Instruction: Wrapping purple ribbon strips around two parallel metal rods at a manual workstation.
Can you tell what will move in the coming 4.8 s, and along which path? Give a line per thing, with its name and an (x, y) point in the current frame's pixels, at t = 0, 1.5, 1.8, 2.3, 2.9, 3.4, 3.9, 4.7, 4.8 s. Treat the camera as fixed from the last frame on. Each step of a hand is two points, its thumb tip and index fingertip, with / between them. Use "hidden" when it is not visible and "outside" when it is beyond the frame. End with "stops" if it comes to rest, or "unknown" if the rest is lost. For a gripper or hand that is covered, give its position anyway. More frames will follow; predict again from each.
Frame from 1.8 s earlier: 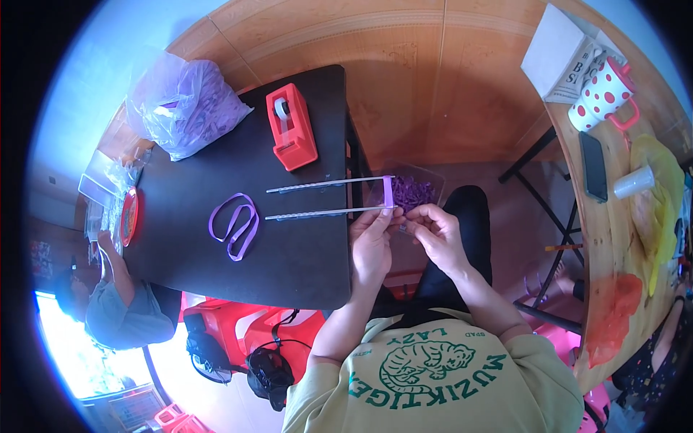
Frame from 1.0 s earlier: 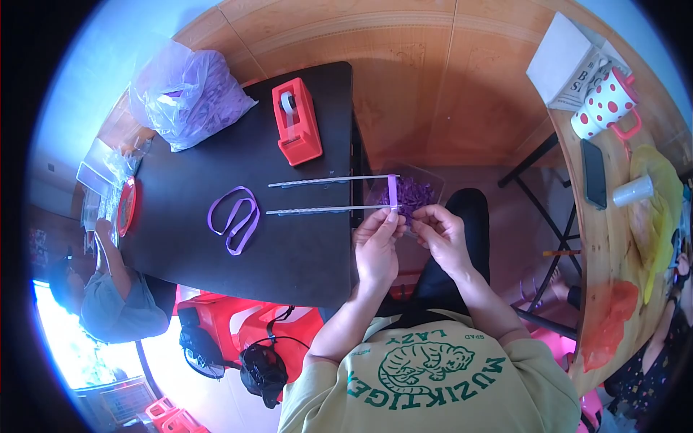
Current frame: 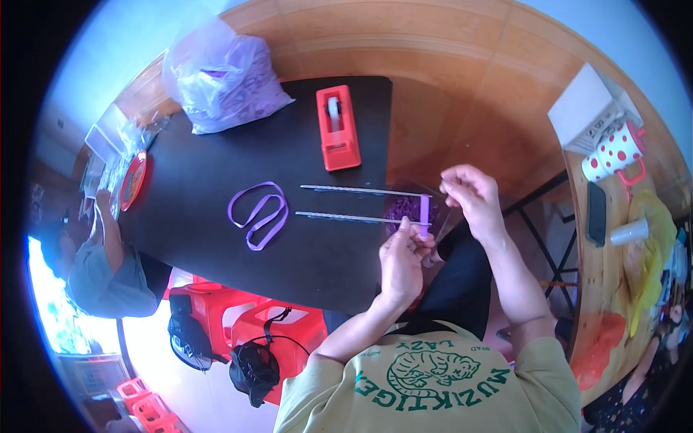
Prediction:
small piece of clear tape: hidden (363, 157) (410, 162) hidden hidden hidden hidden hidden hidden
left hand: (400, 222)/(418, 231) (416, 229)/(428, 225) (407, 218)/(419, 229) (401, 207)/(417, 217) (412, 208)/(417, 211) (409, 210)/(417, 213) (414, 226)/(420, 226) (420, 222)/(424, 220) (422, 221)/(425, 221)
right hand: (447, 182)/(443, 178) (359, 158)/(364, 160) (421, 164)/(418, 166) (430, 210)/(435, 216) (429, 211)/(438, 217) (427, 219)/(421, 217) (417, 219)/(410, 217) (425, 204)/(419, 203) (423, 203)/(424, 201)

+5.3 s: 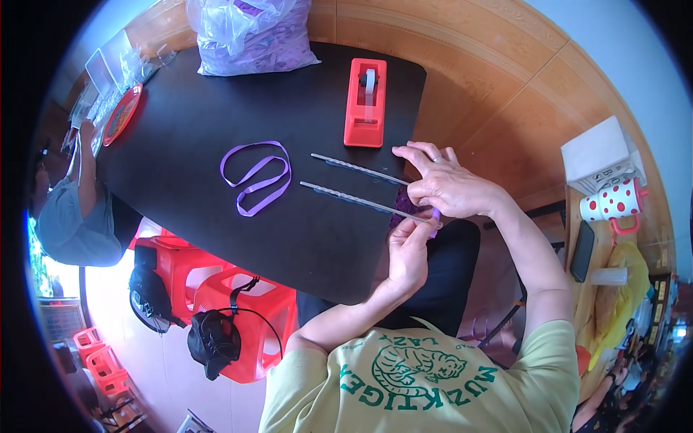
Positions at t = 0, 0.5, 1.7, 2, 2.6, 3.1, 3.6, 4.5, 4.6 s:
right hand: (427, 203)/(433, 203) (425, 204)/(432, 203) (453, 202)/(443, 207) (449, 205)/(440, 211) (428, 207)/(425, 204) (430, 209)/(436, 206) (440, 205)/(444, 207) (433, 210)/(420, 212) (432, 210)/(418, 213)

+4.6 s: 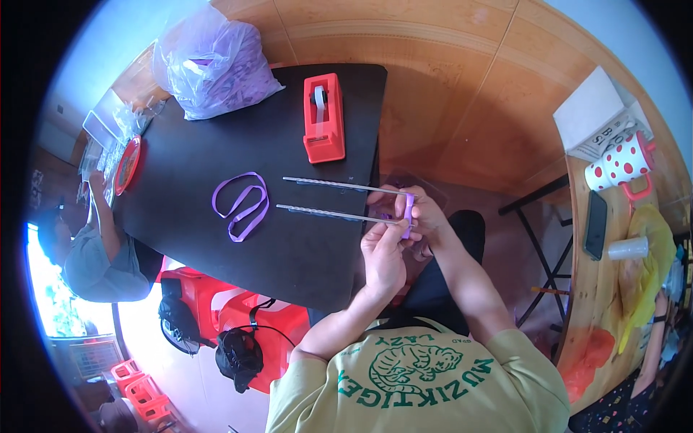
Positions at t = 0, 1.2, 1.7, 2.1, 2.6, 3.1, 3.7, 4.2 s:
purple ribbon strip: (408, 214) (463, 196) hidden hidden hidden hidden hidden hidden
purple ribbon strip: (241, 206) (241, 206) (238, 207) (402, 331) (429, 224) (411, 204) (409, 216) (409, 228)
left hand: (400, 223)/(405, 222) (297, 273)/(300, 269) (253, 242)/(247, 237) (412, 305)/(412, 292) (426, 236)/(430, 231) (409, 215)/(411, 209) (402, 216)/(403, 206) (409, 225)/(409, 210)
right hand: (407, 210)/(395, 214) (463, 188)/(466, 182) (444, 214)/(448, 199) (416, 311)/(408, 283) (434, 209)/(430, 208) (415, 187)/(410, 186) (411, 210)/(407, 207) (406, 245)/(401, 246)

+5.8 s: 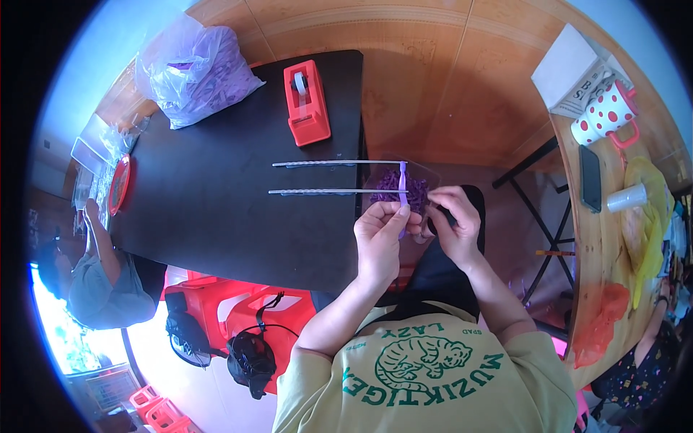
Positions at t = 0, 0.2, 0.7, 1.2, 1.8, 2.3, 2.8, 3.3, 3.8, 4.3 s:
purple ribbon strip: (403, 195) (405, 198) (400, 119) (395, 146) (401, 183) (398, 179) (397, 182) (399, 185) (401, 191) (402, 192)
left hand: (403, 206)/(408, 210) (404, 210)/(409, 214) (352, 106)/(361, 87) (405, 231)/(409, 224) (397, 174)/(402, 167) (400, 185)/(404, 179) (397, 188)/(400, 183) (389, 194)/(390, 182) (403, 202)/(408, 203) (402, 204)/(406, 206)
right hand: (429, 211)/(429, 202) (411, 208)/(408, 193) (398, 160)/(402, 169) (397, 142)/(396, 153) (398, 178)/(395, 183) (426, 180)/(425, 174) (397, 183)/(402, 178) (401, 201)/(396, 205) (400, 236)/(397, 242) (406, 246)/(400, 249)

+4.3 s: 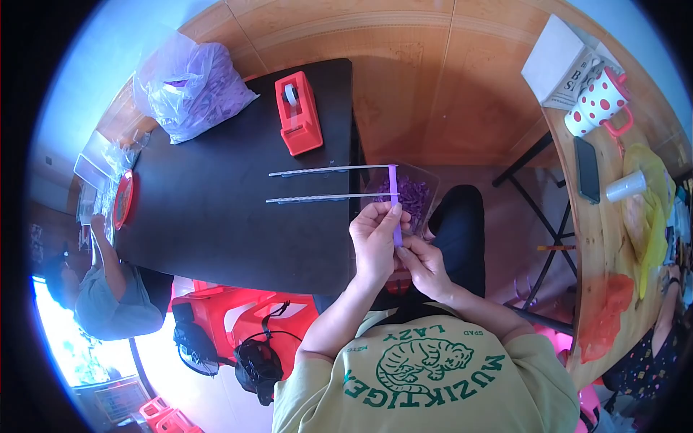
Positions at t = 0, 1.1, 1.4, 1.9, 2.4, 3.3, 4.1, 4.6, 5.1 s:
purple ribbon strip: (394, 195) (396, 159) (392, 163) (393, 169) (395, 184) stops
left hand: (395, 206)/(399, 208) (371, 189)/(381, 178) (414, 244)/(419, 236) (388, 181)/(384, 163) (393, 176)/(396, 164) (390, 180)/(396, 172) stops
right hand: (402, 248)/(396, 251) (384, 155)/(395, 160) (380, 150)/(390, 153) (382, 153)/(392, 157) (390, 167)/(389, 169) (407, 199)/(410, 194) (412, 189)/(419, 174) (415, 196)/(413, 188) (403, 208)/(402, 205)

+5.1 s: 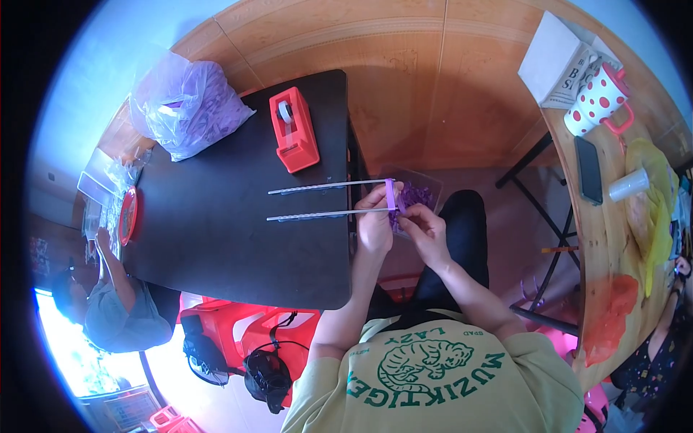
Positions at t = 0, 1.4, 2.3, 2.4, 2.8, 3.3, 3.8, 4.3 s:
left hand: (390, 191)/(396, 184) (390, 192)/(398, 185) (392, 208)/(398, 200) (392, 211)/(396, 202) (391, 213)/(395, 206) (391, 221)/(393, 213) stops
right hand: (404, 219)/(403, 216) (419, 205)/(419, 193) (404, 213)/(406, 208) (403, 214)/(405, 210) (410, 227)/(412, 222) (416, 232)/(417, 222) (417, 229)/(418, 220) (368, 148)/(362, 149)

